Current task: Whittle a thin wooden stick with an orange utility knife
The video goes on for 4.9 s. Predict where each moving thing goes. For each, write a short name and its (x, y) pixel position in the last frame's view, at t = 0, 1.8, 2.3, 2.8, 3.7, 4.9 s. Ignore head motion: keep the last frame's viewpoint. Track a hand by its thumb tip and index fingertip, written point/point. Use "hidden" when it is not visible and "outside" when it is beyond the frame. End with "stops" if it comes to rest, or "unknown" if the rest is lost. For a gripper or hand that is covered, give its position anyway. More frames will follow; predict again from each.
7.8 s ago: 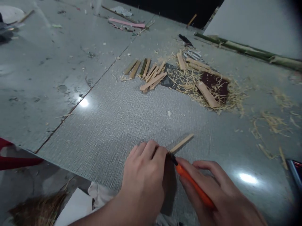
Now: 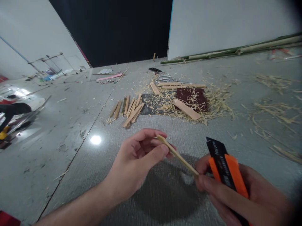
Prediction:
orange utility knife: hidden hidden hidden hidden outside (193, 212)
thin pale wooden stick: (178, 156) (167, 189) (166, 187) (167, 183) (165, 181) (162, 179)
left hand: (170, 145)/(168, 138) (149, 205)/(161, 218) (151, 208)/(157, 221) (155, 221)/(159, 220) (150, 200)/(159, 205) (151, 196)/(156, 204)

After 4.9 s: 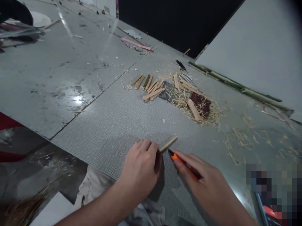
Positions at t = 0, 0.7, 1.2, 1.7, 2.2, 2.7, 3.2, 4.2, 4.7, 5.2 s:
orange utility knife: (184, 165) (176, 164) (222, 144) (213, 157) (206, 155) (203, 155) (204, 154) (207, 152) (206, 153) (200, 153)
thin pale wooden stick: (168, 145) (168, 142) (188, 137) (196, 129) (192, 125) (192, 126) (192, 128) (191, 127) (192, 127) (189, 128)
left hand: (155, 153)/(157, 158) (152, 157)/(158, 157) (169, 140)/(169, 144) (200, 112)/(195, 107) (196, 117)/(191, 111) (195, 119)/(193, 111) (196, 118)/(193, 111) (194, 118)/(195, 112) (195, 118)/(197, 113) (196, 117)/(199, 110)
right hand: (177, 160)/(170, 151) (170, 162)/(164, 151) (206, 125)/(201, 124) (201, 136)/(188, 144) (192, 136)/(185, 148) (191, 138)/(180, 153) (193, 137)/(185, 156) (194, 136)/(187, 146) (189, 139)/(188, 149) (184, 140)/(179, 148)

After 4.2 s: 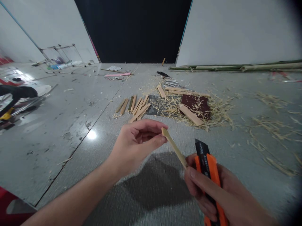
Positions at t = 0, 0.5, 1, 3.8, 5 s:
orange utility knife: (209, 182) (210, 182) (204, 182) (205, 184) (205, 174)
thin pale wooden stick: (175, 148) (176, 148) (174, 149) (171, 154) (171, 150)
left hand: (171, 138)/(169, 130) (170, 138)/(171, 130) (171, 137)/(171, 126) (164, 127)/(164, 127) (161, 126)/(157, 127)
right hand: (181, 161)/(185, 173) (178, 165)/(189, 176) (174, 168)/(179, 178) (173, 176)/(176, 176) (181, 161)/(180, 176)

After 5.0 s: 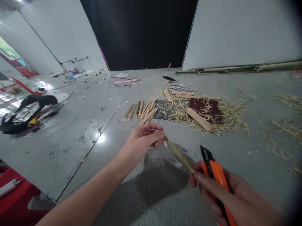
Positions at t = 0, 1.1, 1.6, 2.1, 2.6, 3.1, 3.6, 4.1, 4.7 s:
orange utility knife: (217, 182) (212, 181) (212, 185) (213, 187) (213, 185) (212, 183) (213, 182) (270, 184) (250, 182)
thin pale wooden stick: (180, 155) (123, 114) (127, 118) (130, 122) hidden hidden hidden (135, 119) (135, 119)
dark green bamboo stick: (138, 108) (138, 108) (138, 108) (138, 108) (138, 108) (138, 108) (138, 108) (220, 156) (208, 157)
left hand: (168, 131)/(165, 132) (128, 106)/(127, 105) (129, 119)/(127, 117) (128, 125)/(126, 121) (134, 115)/(131, 111) (139, 113)/(137, 109) (137, 109)/(133, 105) (194, 162)/(185, 158) (188, 164)/(182, 156)
right hand: (190, 167)/(189, 183) (186, 170)/(187, 183) (186, 173)/(188, 185) (186, 172)/(187, 181) (186, 174)/(188, 185) (186, 174)/(188, 184) (186, 172)/(190, 186) (231, 149)/(226, 155) (221, 151)/(223, 166)

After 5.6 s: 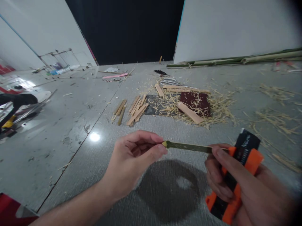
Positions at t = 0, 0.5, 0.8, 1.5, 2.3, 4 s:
orange utility knife: (236, 176) (235, 178) (232, 176) (232, 184) (226, 177) hidden
dark green bamboo stick: (190, 147) (191, 147) (188, 150) (124, 113) hidden hidden
left hand: (167, 147)/(163, 142) (168, 146)/(164, 143) (168, 144)/(167, 140) (124, 114)/(121, 110) (135, 103)/(131, 99) (109, 108)/(106, 106)
right hand: (207, 144)/(209, 159) (205, 145)/(215, 169) (202, 148)/(204, 162) (199, 149)/(205, 173) (197, 149)/(199, 168) unknown

